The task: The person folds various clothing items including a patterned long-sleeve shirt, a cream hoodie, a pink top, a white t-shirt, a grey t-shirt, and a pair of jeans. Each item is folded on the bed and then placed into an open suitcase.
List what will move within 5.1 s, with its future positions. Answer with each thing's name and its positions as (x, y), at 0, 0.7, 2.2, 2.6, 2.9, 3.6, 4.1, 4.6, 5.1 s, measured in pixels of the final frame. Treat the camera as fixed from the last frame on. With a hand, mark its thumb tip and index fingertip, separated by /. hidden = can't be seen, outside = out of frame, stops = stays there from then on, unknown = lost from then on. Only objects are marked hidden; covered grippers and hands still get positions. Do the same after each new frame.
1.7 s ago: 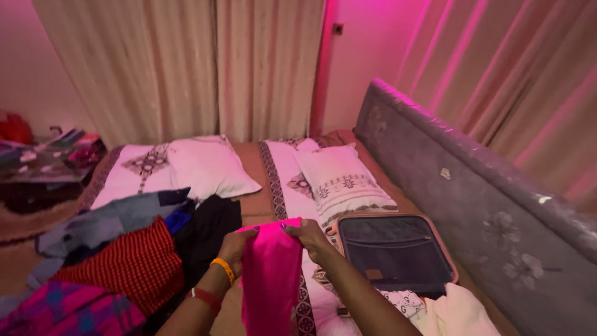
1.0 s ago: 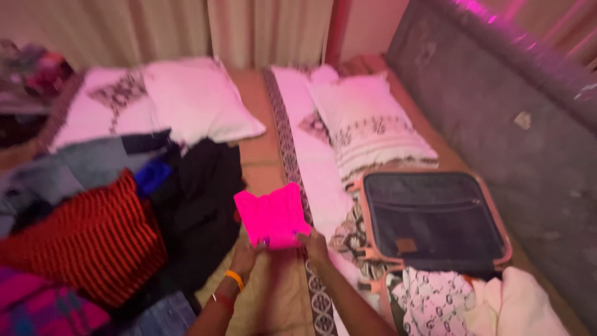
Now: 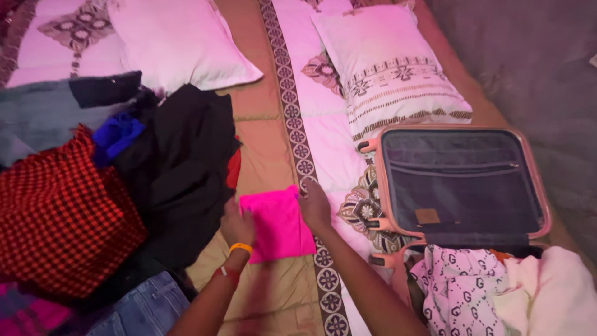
bright pink top: (278, 225) (271, 216) (558, 315) (543, 308) (551, 310) outside stops
left hand: (250, 209)/(237, 197) (260, 223)/(239, 219) outside/(511, 276) (519, 333)/(498, 276) (507, 324)/(497, 280) (248, 326)/(223, 295) outside outside outside
right hand: (301, 198)/(304, 183) (286, 221)/(308, 207) (545, 301)/(553, 274) (532, 301)/(545, 275) (534, 292)/(544, 266) (250, 313)/(273, 265) outside outside outside

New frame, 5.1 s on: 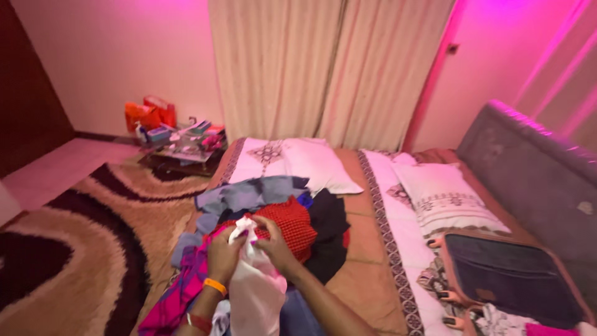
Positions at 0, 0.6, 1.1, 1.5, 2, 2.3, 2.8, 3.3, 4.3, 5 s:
white t-shirt with logo: (254, 285) (351, 242) (428, 269) (459, 269) (475, 249) (476, 258) (492, 284) (429, 298) (387, 283) (389, 291)
left hand: (244, 236)/(245, 228) (347, 165)/(365, 166) (437, 194)/(436, 194) (397, 205)/(397, 196) (411, 156)/(405, 160) (420, 169)/(411, 169) (409, 234)/(403, 227) (362, 233)/(359, 232) (365, 248)/(358, 233) (381, 286)/(367, 266)
right hand: (256, 242)/(256, 219) (367, 188)/(384, 176) (425, 206)/(425, 193) (490, 207)/(482, 186) (545, 185)/(546, 173) (554, 196)/(568, 180) (585, 222)/(577, 220) (488, 242)/(485, 238) (403, 247)/(412, 234) (386, 278)/(389, 263)

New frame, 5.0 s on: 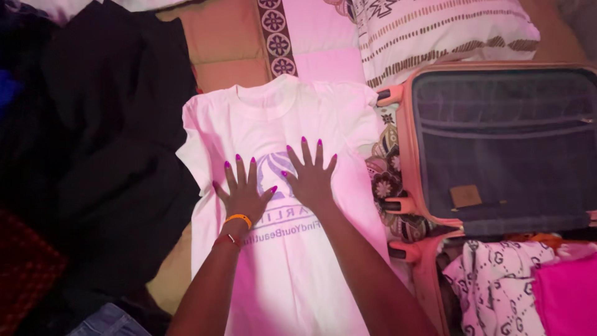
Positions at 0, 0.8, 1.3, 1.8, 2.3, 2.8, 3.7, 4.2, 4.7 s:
white t-shirt with logo: (285, 205) (288, 240) (289, 248) (287, 241) (292, 292) (289, 276) (286, 256) (291, 258) (291, 257)
left hand: (276, 190)/(252, 160) (297, 280)/(275, 246) outside/(289, 323) outside outside (223, 292)/(226, 277) (181, 203)/(176, 201) (260, 167)/(257, 169) (280, 205)/(266, 180)
right hand: (285, 175)/(289, 148) (303, 268)/(304, 240) outside/(318, 310) outside/(357, 320) outside (358, 269)/(352, 254) (371, 153)/(374, 144) (298, 173)/(293, 160) (284, 199)/(284, 171)

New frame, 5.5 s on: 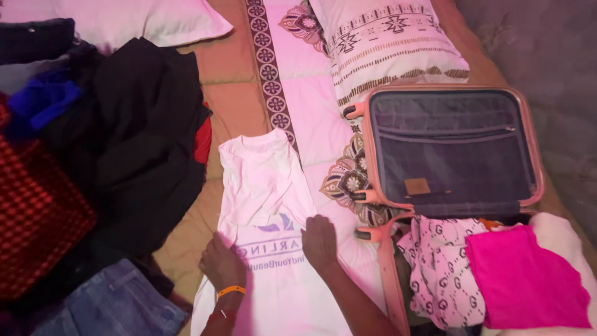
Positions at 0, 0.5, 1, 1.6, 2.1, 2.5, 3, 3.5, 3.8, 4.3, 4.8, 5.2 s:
white t-shirt with logo: (271, 245) (272, 258) (274, 262) (279, 283) (279, 282) (272, 279) (270, 231) (267, 216) (267, 212) (271, 226) (268, 232) (273, 220)
left hand: (234, 248)/(221, 235) (258, 303)/(256, 297) (273, 329)/(272, 296) outside outside outside/(266, 332) (269, 232)/(260, 204) (271, 209)/(263, 185) (268, 193)/(263, 173) (249, 250)/(264, 226) (246, 293)/(273, 264) (249, 220)/(244, 216)
right hand: (302, 233)/(308, 228) (297, 288)/(297, 278) (289, 320)/(285, 293) outside/(312, 331) outside (313, 310)/(304, 307) (287, 203)/(289, 182) (271, 200)/(273, 177) (268, 186)/(268, 163) (295, 242)/(282, 221) (311, 283)/(280, 264) (297, 211)/(309, 205)

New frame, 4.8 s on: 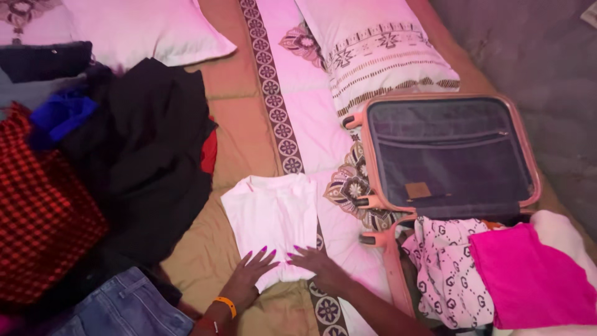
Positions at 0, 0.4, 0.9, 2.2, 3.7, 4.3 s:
white t-shirt with logo: (274, 229) (278, 217) (271, 191) (378, 230) (594, 274) (545, 273)
left hand: (254, 290)/(280, 260) (255, 219)/(250, 216) (280, 226)/(270, 196) (353, 239)/(346, 223) (537, 284)/(512, 248) (465, 308)/(463, 284)
right hand: (317, 278)/(286, 259) (301, 210)/(312, 205) (272, 215)/(275, 189) (381, 221)/(399, 208) (537, 274)/(542, 248) (522, 290)/(531, 264)

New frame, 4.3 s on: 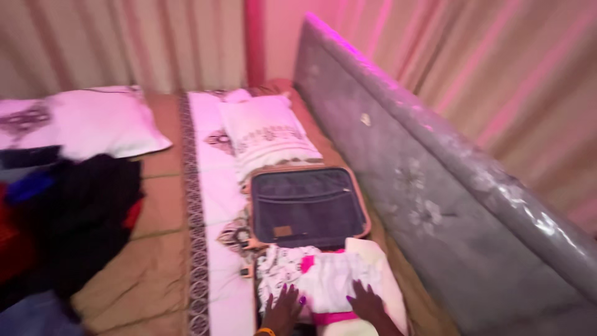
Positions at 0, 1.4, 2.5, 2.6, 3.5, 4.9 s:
light grey t-shirt: hidden outside outside outside (4, 243) (49, 277)
left hand: (298, 312)/(304, 296) outside outside outside outside outside
right hand: (342, 294)/(351, 274) outside outside outside outside (12, 205)/(16, 193)

